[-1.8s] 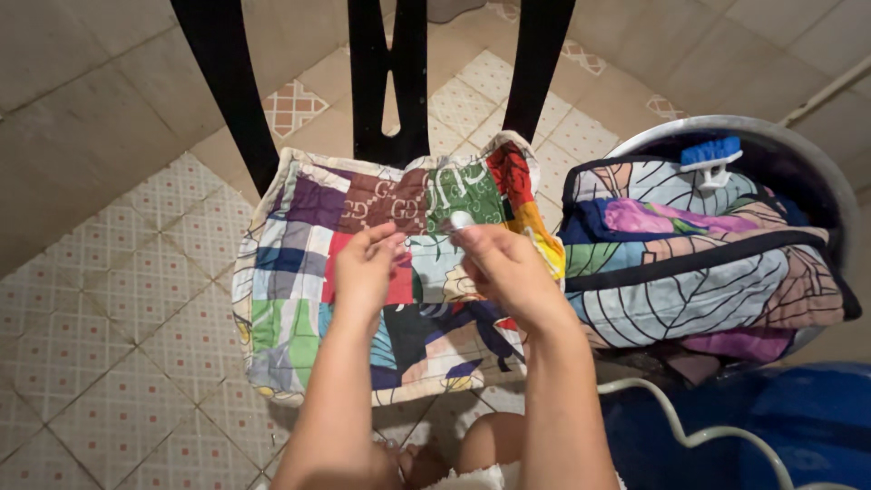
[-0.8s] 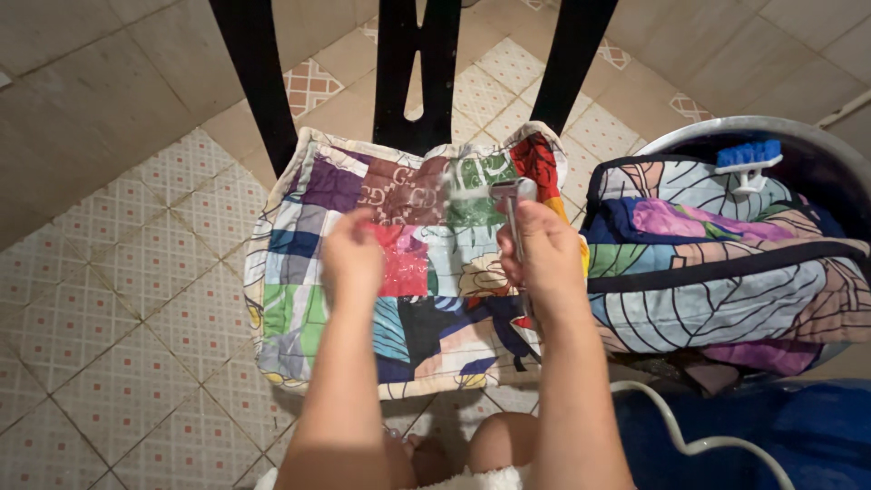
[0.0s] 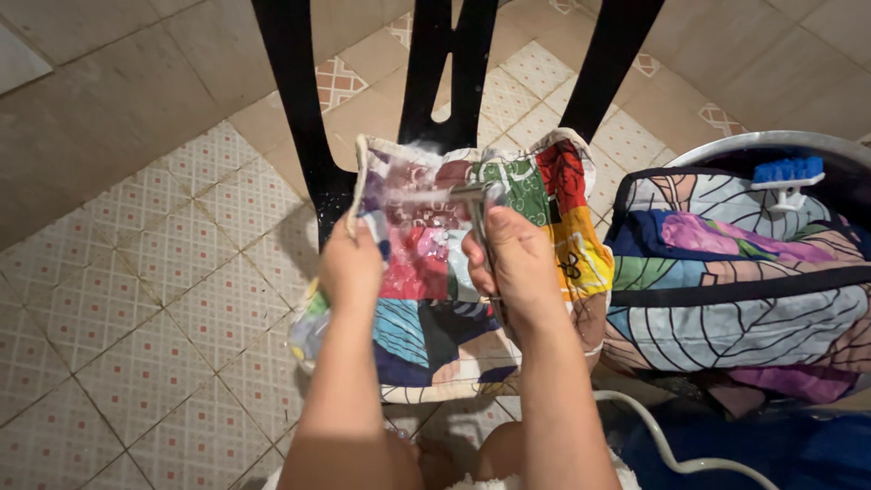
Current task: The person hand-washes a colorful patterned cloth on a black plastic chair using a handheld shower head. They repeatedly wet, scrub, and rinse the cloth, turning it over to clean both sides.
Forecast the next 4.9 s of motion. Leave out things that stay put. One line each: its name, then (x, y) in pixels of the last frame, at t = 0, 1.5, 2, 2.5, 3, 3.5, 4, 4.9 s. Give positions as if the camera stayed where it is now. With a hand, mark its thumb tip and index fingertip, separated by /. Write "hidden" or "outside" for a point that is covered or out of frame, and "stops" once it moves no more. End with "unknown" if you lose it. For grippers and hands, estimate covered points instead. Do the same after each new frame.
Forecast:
colorful patchwork cloth with black floral reverse: (452, 269) (448, 270) (451, 263) (445, 258) (423, 282) (406, 274) (412, 270) (416, 269)
chrome handheld shower sprayer: (479, 225) (520, 223) (517, 221) (587, 205) (482, 218) (516, 217) (564, 216) (596, 227)
left hand: (357, 223)/(350, 215) (472, 247)/(448, 205) (469, 240)/(443, 195) (491, 164)/(470, 163) (380, 243)/(359, 255) (427, 253)/(426, 210) (470, 270)/(464, 243) (440, 232)/(421, 218)
right hand: (498, 208)/(476, 231) (533, 206)/(510, 224) (531, 206)/(506, 219) (610, 190)/(571, 197) (496, 205)/(465, 222) (528, 202)/(507, 220) (579, 200)/(549, 215) (613, 206)/(580, 224)

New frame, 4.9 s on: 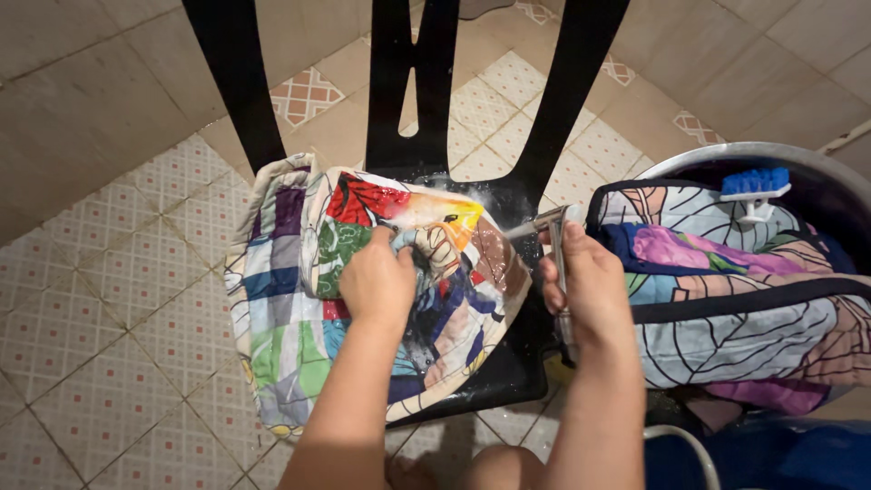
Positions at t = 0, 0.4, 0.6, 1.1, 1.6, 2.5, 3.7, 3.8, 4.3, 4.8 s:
colorful patchwork cloth with black floral reverse: (374, 293) (375, 289) (377, 284) (379, 281) (375, 277) (394, 274) (395, 271) (392, 270) (398, 268) (371, 272)
chrome handheld shower sprayer: (558, 245) (509, 242) (469, 253) (467, 263) (476, 245) (377, 281) (464, 287) (421, 290) (435, 262) (433, 268)
left hand: (407, 250)/(387, 237) (456, 278)/(414, 216) (435, 277)/(416, 208) (373, 262)/(372, 238) (416, 225)/(405, 202) (298, 282)/(285, 280) (314, 290)/(298, 288) (319, 283)/(301, 279) (310, 245)/(306, 252) (272, 262)/(250, 258)
right hand: (573, 224)/(543, 242) (521, 229)/(491, 248) (477, 237)/(459, 265) (474, 247)/(465, 274) (490, 230)/(462, 252) (382, 262)/(366, 286) (473, 271)/(458, 284) (429, 276)/(413, 290) (442, 247)/(426, 255) (446, 249)/(423, 257)

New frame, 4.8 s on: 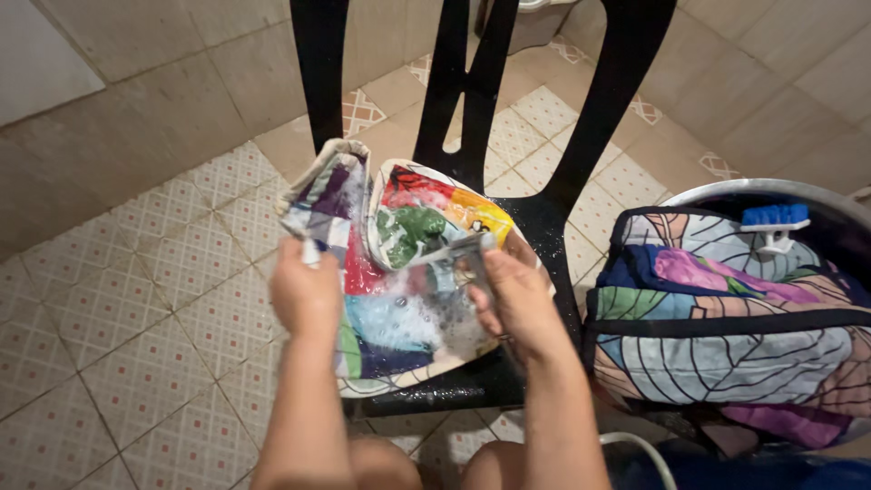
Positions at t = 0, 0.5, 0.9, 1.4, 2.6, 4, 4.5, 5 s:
colorful patchwork cloth with black floral reverse: (415, 272) (454, 263) (448, 267) (441, 268) (465, 269) (467, 276) (465, 281) (454, 277)
chrome handheld shower sprayer: (480, 268) (572, 249) (473, 263) (514, 247) (555, 257) (550, 252) (520, 250) (468, 258)
left hand: (329, 255)/(310, 250) (488, 271)/(489, 255) (409, 265)/(361, 239) (421, 258)/(384, 260) (446, 265)/(417, 228) (404, 253)/(393, 236) (403, 247)/(395, 256) (395, 225)/(396, 230)
right hand: (495, 251)/(471, 259) (589, 231)/(554, 242) (487, 250)/(461, 265) (525, 232)/(494, 241) (569, 240)/(537, 252) (564, 232)/(533, 248) (529, 231)/(497, 248) (480, 241)/(454, 259)

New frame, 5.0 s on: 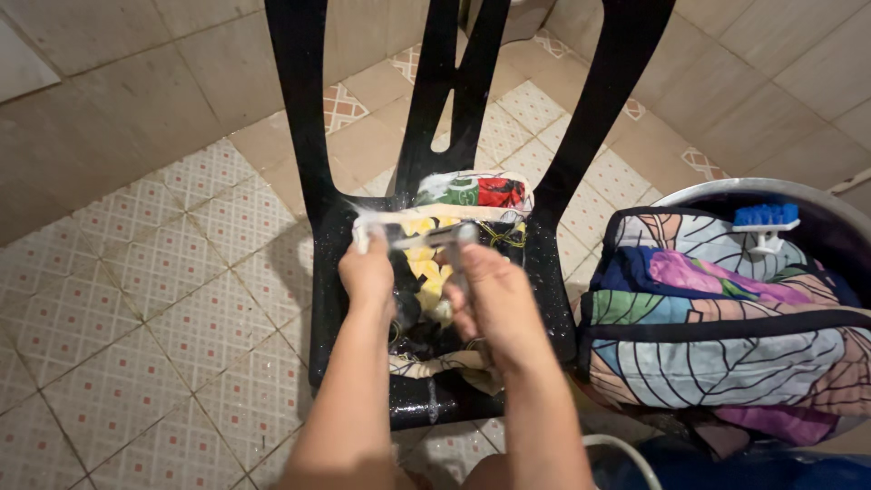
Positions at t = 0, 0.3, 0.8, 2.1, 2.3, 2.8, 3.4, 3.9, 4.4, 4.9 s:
colorful patchwork cloth with black floral reverse: (442, 279) (440, 280) (447, 276) (449, 283) (450, 280) (447, 276) (415, 295) stops
chrome handheld shower sprayer: (459, 261) (462, 262) (457, 262) (526, 244) (503, 243) (511, 248) (485, 255) (470, 255) (457, 260) (469, 258)
left hand: (380, 226)/(381, 231) (379, 243)/(369, 236) (382, 230)/(387, 242) (460, 245)/(457, 209) (471, 258)/(470, 213) (470, 266)/(466, 237) (366, 269)/(332, 231) (434, 287)/(399, 236) (464, 315)/(449, 301) (461, 285)/(446, 240)
right hand: (470, 245)/(443, 263) (473, 245)/(444, 265) (469, 246)/(445, 264) (542, 228)/(509, 244) (522, 229)/(489, 244) (525, 232)/(495, 250) (492, 242)/(471, 255) (479, 245)/(459, 258) (467, 246)/(450, 263) (474, 246)/(456, 263)

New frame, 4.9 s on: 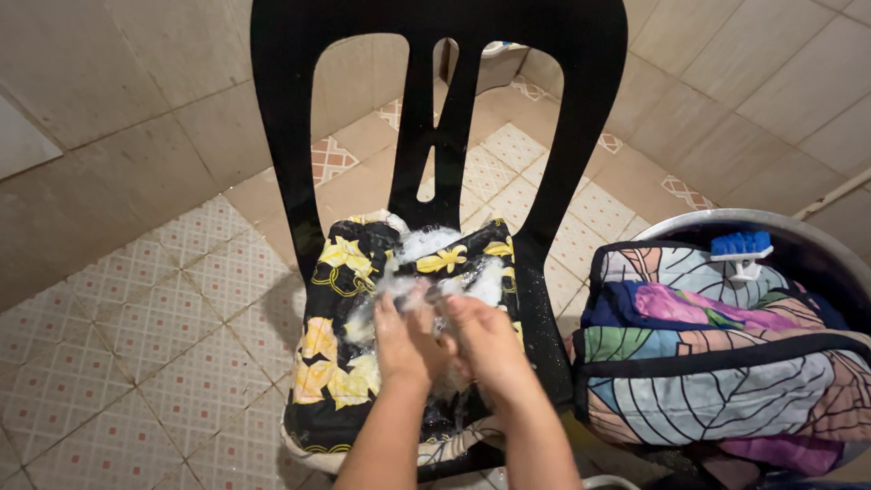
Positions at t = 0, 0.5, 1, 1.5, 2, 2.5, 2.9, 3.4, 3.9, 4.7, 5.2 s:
chrome handheld shower sprayer: (449, 310) (460, 308) (462, 304) (419, 336) (448, 319) (463, 316) stops
left hand: (447, 334)/(429, 289) (381, 295)/(379, 296) (366, 341)/(346, 328) (388, 338)/(380, 325) (419, 321)/(413, 304) (400, 311)/(400, 296) stops
right hand: (453, 299)/(437, 315) (469, 288)/(447, 308) (471, 290)/(452, 308) (425, 315)/(409, 335) (454, 303)/(439, 324) (471, 297)/(455, 320) (465, 300)/(449, 321) (458, 301)/(442, 324) (471, 298)/(457, 321) (466, 300)/(452, 323) (464, 301)/(450, 323)

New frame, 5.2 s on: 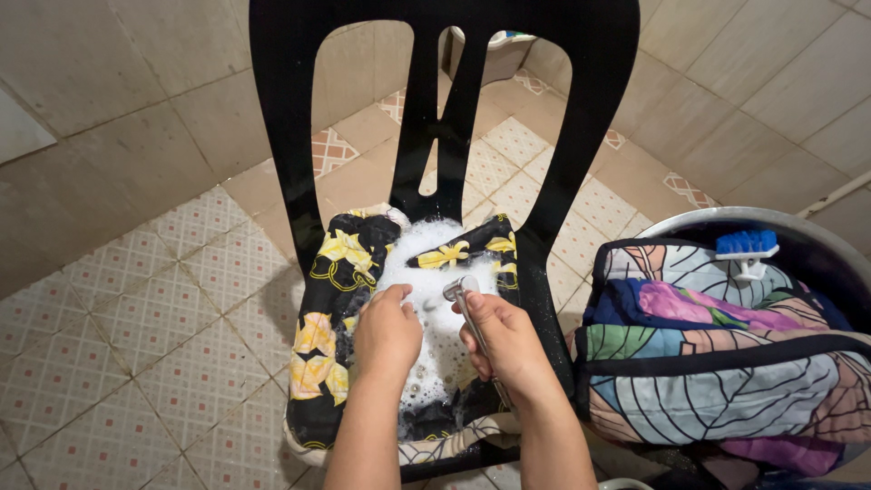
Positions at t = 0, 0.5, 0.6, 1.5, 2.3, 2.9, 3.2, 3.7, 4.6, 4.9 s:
colorful patchwork cloth with black floral reverse: (406, 335) (405, 334) (406, 334) (409, 338) (423, 323) (397, 334) (399, 343) (394, 345) (386, 336) (386, 335)
chrome handheld shower sprayer: (465, 310) (465, 309) (462, 310) (537, 300) (556, 292) (482, 295) (425, 320) (416, 314) (509, 296) (467, 305)
left hand: (407, 305)/(407, 289) (411, 308)/(407, 292) (418, 316)/(410, 296) (455, 327)/(449, 329) (448, 222)/(423, 220) (368, 317)/(333, 288) (377, 318)/(341, 271) (368, 302)/(356, 297) (433, 320)/(426, 290) (435, 321)/(437, 306)
right hand: (472, 294)/(457, 317) (474, 293)/(453, 315) (473, 295)/(450, 316) (544, 285)/(519, 303) (575, 272)/(537, 281) (478, 282)/(460, 299) (438, 304)/(421, 321) (430, 298)/(408, 321) (522, 276)/(491, 293) (481, 288)/(462, 311)

